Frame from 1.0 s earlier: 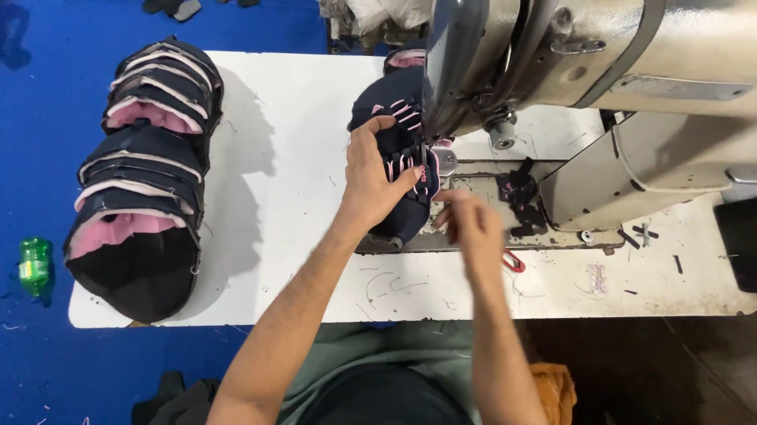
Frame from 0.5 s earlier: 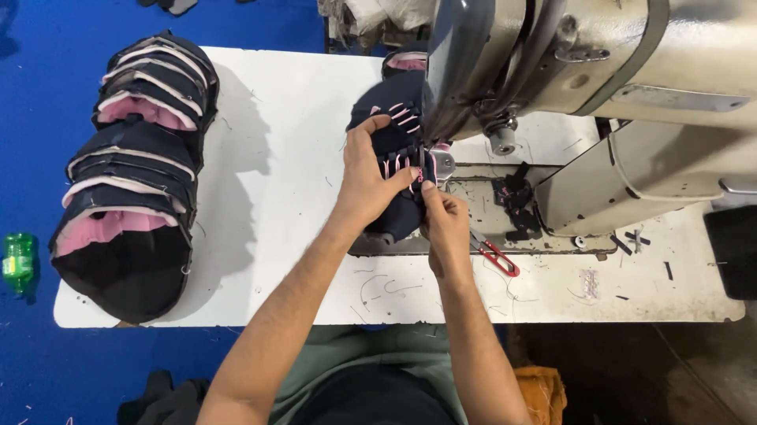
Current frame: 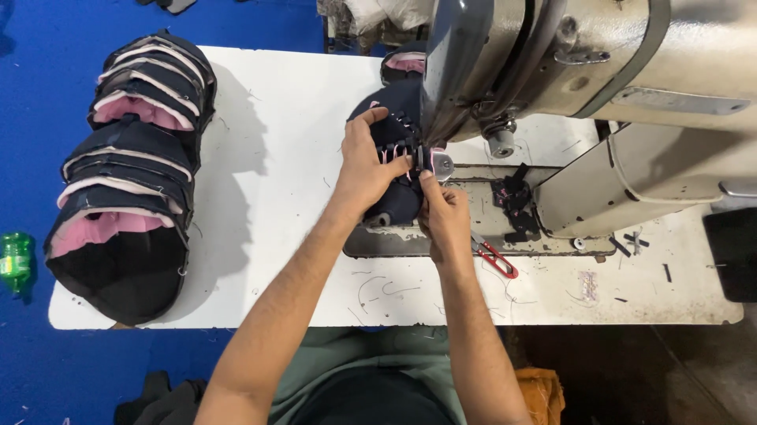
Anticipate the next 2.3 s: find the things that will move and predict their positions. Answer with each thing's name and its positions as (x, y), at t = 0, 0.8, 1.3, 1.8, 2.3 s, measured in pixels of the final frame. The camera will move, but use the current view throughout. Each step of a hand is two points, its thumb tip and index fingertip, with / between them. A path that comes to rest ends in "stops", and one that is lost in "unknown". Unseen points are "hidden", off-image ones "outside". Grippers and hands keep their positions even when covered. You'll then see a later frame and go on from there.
navy shoe upper with pink laces: (399, 153) (405, 151) (395, 174) stops
red thread snips: (494, 256) (494, 256) (508, 269) (515, 253) hidden
navy shoe upper with pink lining: (405, 63) (405, 63) (416, 70) (414, 43) (412, 15)
left hand: (409, 159)/(379, 112) (410, 151)/(380, 106) (415, 115)/(404, 65) (456, 51)/(470, 45) (445, 40)/(430, 27)
right hand: (429, 173)/(433, 209) (635, 194)/(699, 193) (507, 271)/(517, 247) (502, 256)/(497, 249) (456, 149)/(453, 157)

